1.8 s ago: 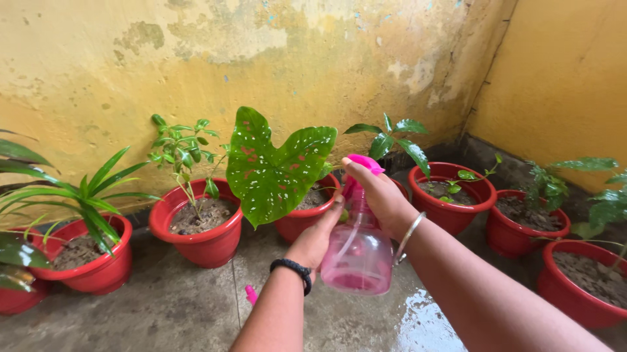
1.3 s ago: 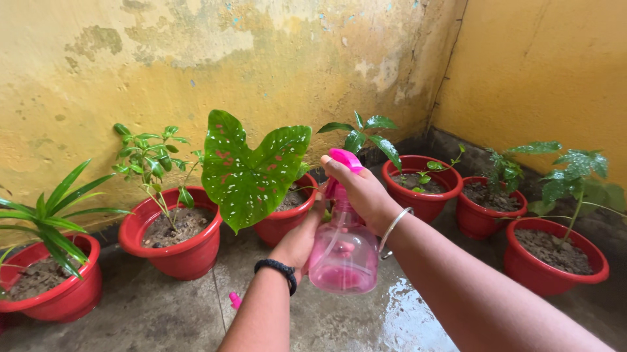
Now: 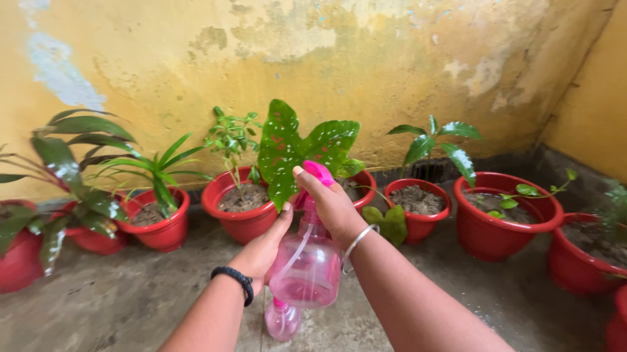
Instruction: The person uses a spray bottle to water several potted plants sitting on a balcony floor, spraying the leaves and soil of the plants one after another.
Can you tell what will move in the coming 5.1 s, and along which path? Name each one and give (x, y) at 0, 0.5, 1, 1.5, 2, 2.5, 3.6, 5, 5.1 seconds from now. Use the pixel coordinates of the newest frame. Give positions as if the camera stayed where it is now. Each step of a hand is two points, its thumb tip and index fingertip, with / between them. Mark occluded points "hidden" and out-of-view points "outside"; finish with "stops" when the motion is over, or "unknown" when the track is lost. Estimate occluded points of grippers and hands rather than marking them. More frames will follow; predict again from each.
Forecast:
translucent pink spray bottle: (308, 249) (313, 239) (321, 240) (310, 244) (311, 236) (312, 237) (249, 218) (241, 215) (239, 215)
left hand: (286, 206)/(301, 210) (289, 196)/(314, 211) (297, 197)/(315, 208) (281, 204)/(301, 217) (281, 198)/(293, 214) (285, 196)/(305, 217) (220, 193)/(249, 204) (212, 191)/(241, 205) (211, 192)/(240, 205)
right hand: (301, 172)/(294, 181) (303, 157)/(298, 168) (317, 157)/(313, 171) (309, 161)/(303, 169) (308, 160)/(303, 173) (315, 159)/(313, 167) (237, 166)/(238, 178) (231, 159)/(230, 170) (229, 157)/(229, 172)

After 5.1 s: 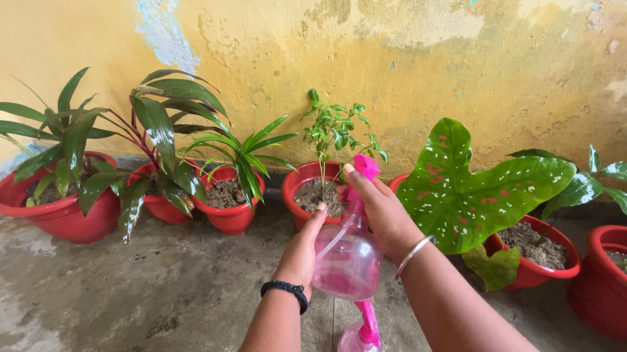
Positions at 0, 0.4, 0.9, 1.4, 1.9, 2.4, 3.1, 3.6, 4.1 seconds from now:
translucent pink spray bottle: (350, 242) (374, 232) (373, 231) (363, 232) (363, 233) (351, 235) (292, 234) (287, 237) (284, 236)
left hand: (320, 206)/(346, 226) (331, 201)/(363, 216) (340, 205)/(362, 215) (331, 207)/(351, 218) (330, 207)/(353, 217) (321, 208)/(341, 216) (257, 207)/(283, 216) (250, 206)/(283, 218) (254, 200)/(285, 220)
right hand: (353, 169)/(341, 183) (386, 164)/(377, 174) (383, 164)/(375, 177) (371, 163)/(360, 177) (366, 166)/(357, 179) (358, 166)/(345, 179) (284, 161)/(285, 172) (271, 159)/(279, 176) (267, 152)/(276, 161)

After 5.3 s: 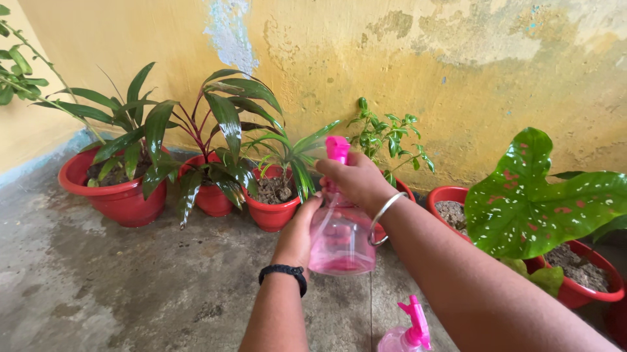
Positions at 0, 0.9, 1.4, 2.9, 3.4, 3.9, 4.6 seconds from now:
translucent pink spray bottle: (340, 218) (335, 220) (332, 217) (352, 225) stops
left hand: (316, 195)/(331, 195) (308, 195)/(327, 198) (307, 195)/(323, 199) (328, 201)/(347, 206) (327, 201)/(343, 204) (311, 186)/(315, 189) (318, 196)/(337, 221)
right hand: (319, 163)/(324, 168) (312, 163)/(313, 172) (306, 162)/(308, 171) (337, 156)/(337, 176) (337, 162)/(332, 177) (344, 154)/(333, 164) (342, 161)/(337, 174)

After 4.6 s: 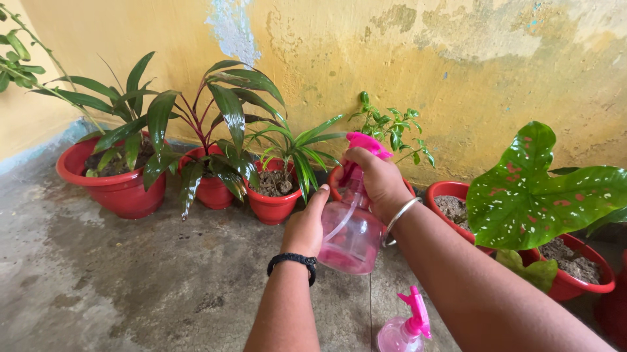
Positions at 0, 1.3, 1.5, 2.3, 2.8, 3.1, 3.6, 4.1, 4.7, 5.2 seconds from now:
translucent pink spray bottle: (353, 216) (354, 223) (355, 223) (355, 224) (353, 226) (354, 227) (355, 231) (355, 228) (295, 211) (282, 213)
left hand: (323, 186)/(340, 212) (329, 190)/(345, 209) (329, 191)/(345, 214) (332, 193)/(347, 215) (330, 194)/(343, 216) (331, 194)/(345, 217) (333, 197)/(342, 219) (333, 196)/(344, 217) (264, 186)/(288, 200) (245, 187)/(274, 202)
right hand: (347, 151)/(341, 165) (357, 155)/(348, 166) (356, 152)/(342, 162) (361, 153)/(349, 164) (353, 155)/(337, 172) (360, 160)/(350, 169) (362, 165)/(350, 173) (358, 159)/(341, 174) (276, 139)/(266, 142) (260, 145)/(253, 153)

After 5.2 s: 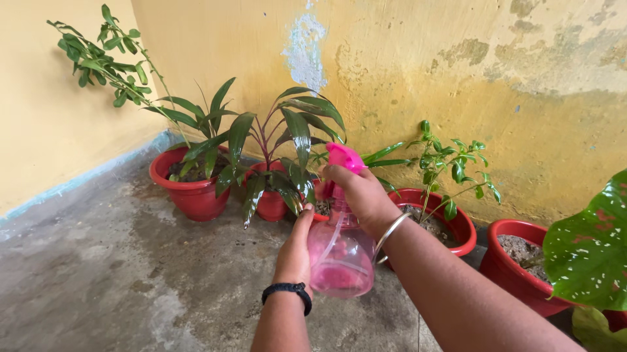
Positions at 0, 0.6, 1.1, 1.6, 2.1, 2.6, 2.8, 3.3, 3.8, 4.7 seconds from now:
translucent pink spray bottle: (341, 235) (341, 236) (332, 231) (316, 231) (319, 232) (319, 230) (325, 231) (333, 214) (331, 216) (314, 225)
left hand: (309, 206)/(333, 223) (311, 209)/(332, 223) (301, 210)/(319, 215) (282, 214)/(303, 210) (285, 213)/(317, 214) (292, 214)/(318, 215) (294, 213)/(319, 216) (306, 194)/(331, 197) (307, 200)/(330, 198) (291, 206)/(310, 200)
right hand: (329, 169)/(321, 176) (327, 169)/(319, 178) (308, 171)/(307, 182) (286, 176)/(294, 177) (282, 179)/(286, 177) (285, 176)/(290, 183) (296, 175)/(301, 183) (306, 153)/(313, 157) (297, 163)/(307, 160) (282, 178)/(296, 176)

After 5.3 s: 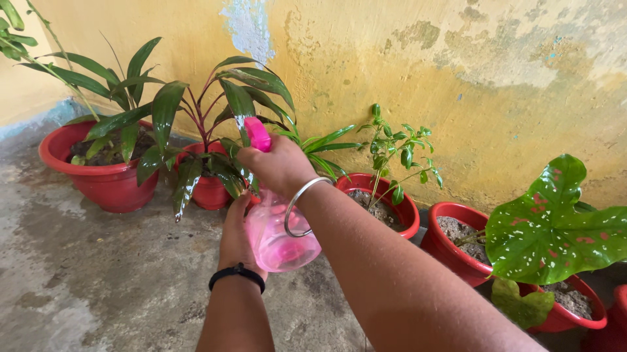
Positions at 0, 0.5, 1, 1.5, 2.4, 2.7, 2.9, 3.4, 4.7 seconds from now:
translucent pink spray bottle: (275, 212) (277, 207) (281, 205) (276, 223) (262, 157) (274, 151) (281, 151) (277, 165) (298, 161)
left hand: (245, 193)/(261, 195) (242, 190)/(267, 195) (246, 143)/(254, 162) (270, 160)/(268, 170) (273, 91)/(256, 126) (284, 99)/(252, 126) (291, 100)/(260, 124) (289, 103)/(260, 128) (310, 107)/(292, 123)
right hand: (245, 154)/(256, 163) (237, 156)/(249, 153) (260, 174)/(257, 183) (252, 195)/(260, 184) (277, 172)/(285, 140) (305, 185)/(306, 137) (313, 179)/(310, 138) (295, 199)/(312, 137) (303, 193)/(330, 143)

